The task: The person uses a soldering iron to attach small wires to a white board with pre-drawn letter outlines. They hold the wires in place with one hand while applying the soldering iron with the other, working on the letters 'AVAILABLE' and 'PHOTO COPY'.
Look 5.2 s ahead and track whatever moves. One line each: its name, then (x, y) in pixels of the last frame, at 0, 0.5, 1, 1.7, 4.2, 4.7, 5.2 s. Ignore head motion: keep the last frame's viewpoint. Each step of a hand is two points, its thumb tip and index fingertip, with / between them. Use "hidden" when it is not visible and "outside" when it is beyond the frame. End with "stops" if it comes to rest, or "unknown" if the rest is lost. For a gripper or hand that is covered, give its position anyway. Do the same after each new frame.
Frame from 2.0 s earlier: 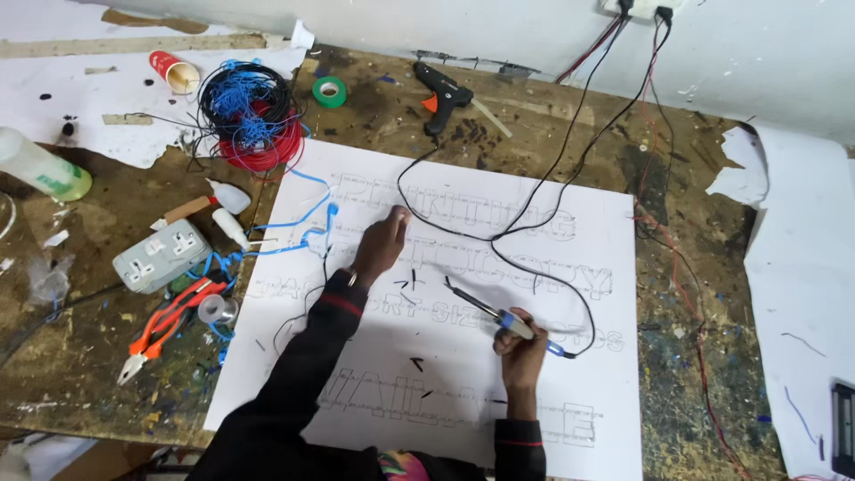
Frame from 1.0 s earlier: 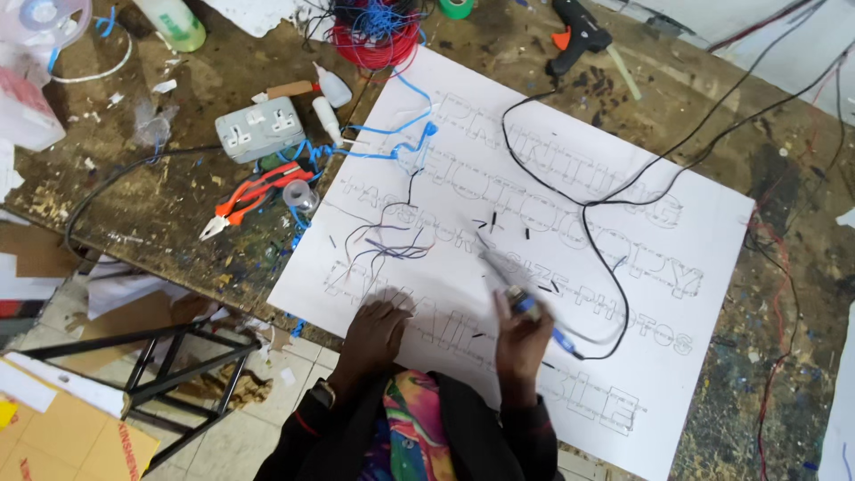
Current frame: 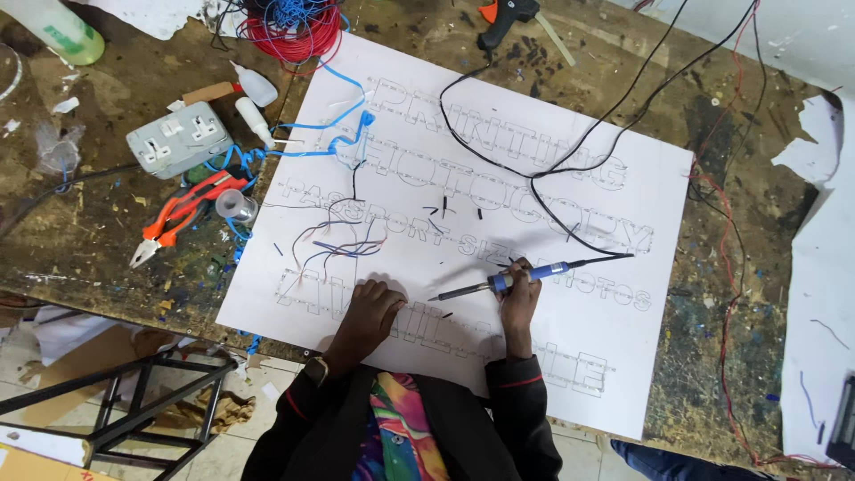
blue-handled soldering iron: (501, 282) (514, 269) (523, 267) (511, 272) hidden hidden (415, 253)
left hand: (404, 301)/(403, 303) (427, 335)/(428, 336) (387, 283)/(391, 280) (389, 293)/(389, 294) unknown
right hand: (514, 264)/(513, 270) (532, 259)/(524, 269) (543, 259)/(531, 267) (530, 260)/(526, 269) outside outside (658, 123)/(671, 122)

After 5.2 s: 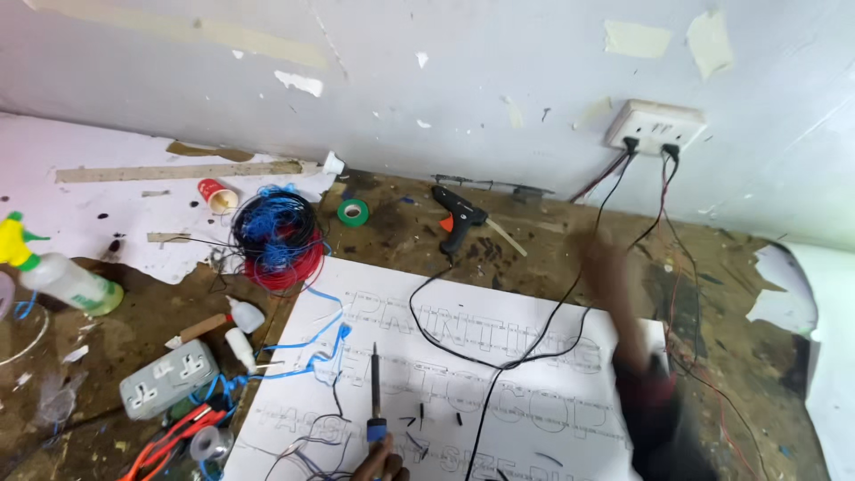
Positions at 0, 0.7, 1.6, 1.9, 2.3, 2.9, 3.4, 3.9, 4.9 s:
blue-handled soldering iron: (377, 430) (390, 471) (441, 456) (432, 450) (427, 445) (428, 442) (423, 446) (420, 442) (415, 450)
left hand: (389, 440)/(382, 470) outside/(423, 480) outside outside outside outside outside outside outside
right hand: (584, 242)/(596, 238) outside (467, 426)/(453, 440) (457, 415)/(438, 434) (442, 405)/(431, 427) (442, 401)/(433, 423) (435, 406)/(424, 428) (431, 401)/(422, 428) (422, 407)/(416, 431)

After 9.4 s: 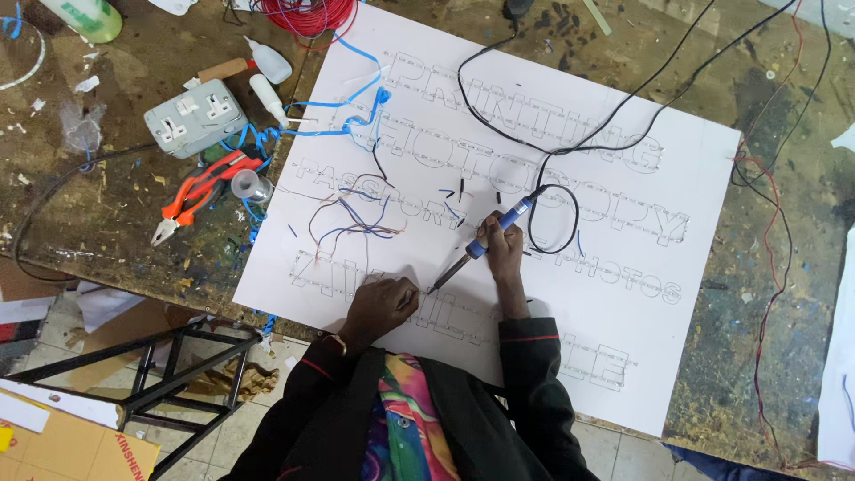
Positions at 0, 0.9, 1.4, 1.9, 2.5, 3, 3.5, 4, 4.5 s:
blue-handled soldering iron: (477, 247) (475, 246) (477, 245) (477, 245) (476, 244) (476, 246) (476, 246) (506, 273) (499, 278)
right hand: (490, 214)/(479, 234) (489, 212)/(479, 234) (489, 210)/(478, 232) (490, 210)/(480, 232) (489, 209)/(479, 232) (490, 210)/(480, 233) (489, 210)/(479, 233) (524, 248)/(519, 262) (519, 255)/(512, 267)

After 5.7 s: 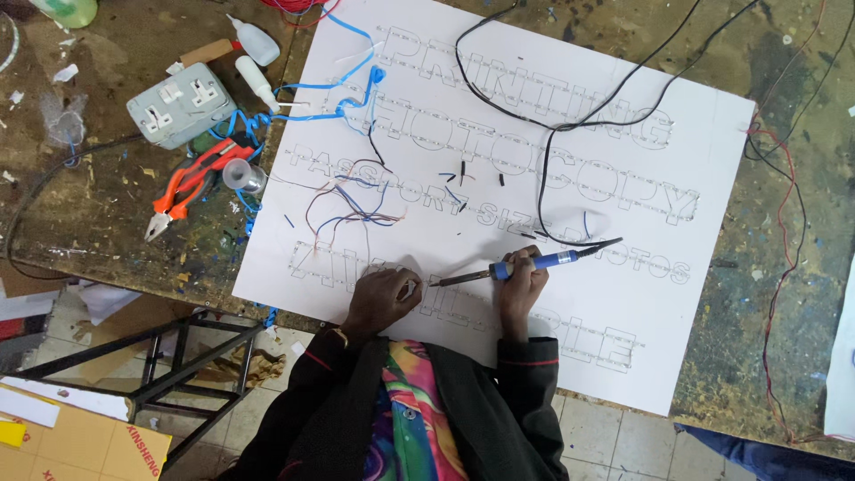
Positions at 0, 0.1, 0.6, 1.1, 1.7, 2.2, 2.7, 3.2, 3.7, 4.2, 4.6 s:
blue-handled soldering iron: (502, 270) (501, 270) (502, 269) (505, 269) (504, 316) (497, 308) stops
right hand: (523, 246)/(517, 263) (522, 246)/(516, 262) (523, 247)/(517, 263) (532, 247)/(521, 262) (524, 310)/(523, 319) (512, 300)/(511, 310) stops

